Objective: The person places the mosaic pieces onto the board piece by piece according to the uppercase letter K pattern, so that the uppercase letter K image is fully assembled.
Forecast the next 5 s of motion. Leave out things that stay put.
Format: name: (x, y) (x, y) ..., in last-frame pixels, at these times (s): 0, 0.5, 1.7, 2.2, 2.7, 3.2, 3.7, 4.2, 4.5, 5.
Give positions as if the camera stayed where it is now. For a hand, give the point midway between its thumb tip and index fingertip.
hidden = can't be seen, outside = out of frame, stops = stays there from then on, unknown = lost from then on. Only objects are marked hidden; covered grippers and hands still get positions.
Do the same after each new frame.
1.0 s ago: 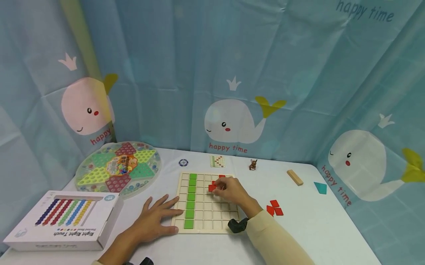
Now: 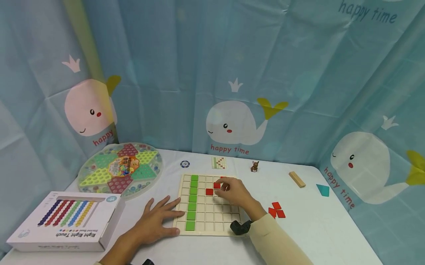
red square mosaic tile: (271, 219) (271, 219) (271, 219) (272, 217) (271, 211) (261, 200) (242, 194) (217, 194) (209, 196) (203, 198)
right hand: (211, 190) (236, 191) (271, 221) (269, 221) (268, 215) (258, 204) (238, 196) (213, 196) (205, 198) (198, 200)

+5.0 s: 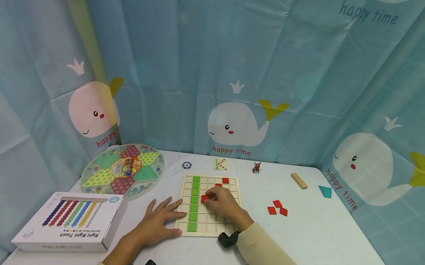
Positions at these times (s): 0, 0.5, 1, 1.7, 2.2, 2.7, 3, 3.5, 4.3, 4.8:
red square mosaic tile: (272, 211) (272, 211) (272, 211) (272, 211) (272, 211) (272, 211) (272, 211) (272, 209) (263, 197) (242, 196)
right hand: (200, 201) (199, 201) (215, 196) (251, 197) (266, 203) (269, 212) (269, 212) (269, 211) (259, 200) (237, 199)

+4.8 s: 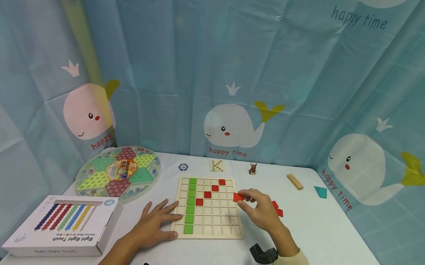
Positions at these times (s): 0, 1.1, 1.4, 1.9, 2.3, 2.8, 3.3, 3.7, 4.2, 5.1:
red square mosaic tile: (238, 197) (210, 206) (208, 209) stops
red square mosaic tile: (275, 204) (275, 204) (275, 204) (275, 204) (275, 204) (275, 204) (275, 204) (274, 204) (273, 203) (254, 196)
right hand: (233, 200) (205, 209) (203, 211) (209, 204) (230, 198) (262, 195) (271, 199) (271, 206) (272, 206) (250, 199)

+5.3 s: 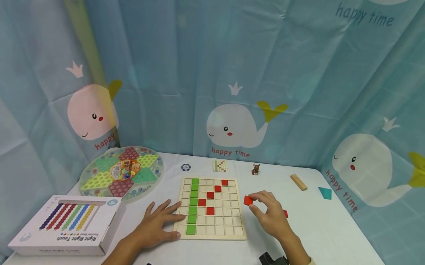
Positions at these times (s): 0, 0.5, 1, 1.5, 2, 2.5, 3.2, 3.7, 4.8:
red square mosaic tile: (248, 200) (228, 211) (220, 219) stops
red square mosaic tile: (286, 213) (286, 213) (286, 213) (286, 213) (286, 213) (286, 213) (286, 213) (286, 213) (281, 205)
right hand: (245, 204) (224, 213) (217, 221) (216, 223) (217, 223) (225, 214) (269, 200) (283, 207) (279, 208)

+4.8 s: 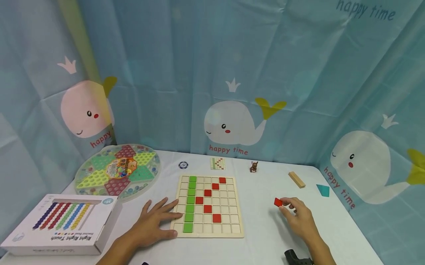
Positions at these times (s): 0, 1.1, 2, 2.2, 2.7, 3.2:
red square mosaic tile: (278, 202) (236, 219) (226, 228) (226, 229) (226, 228) hidden
right hand: (277, 206) (233, 223) (223, 232) stops

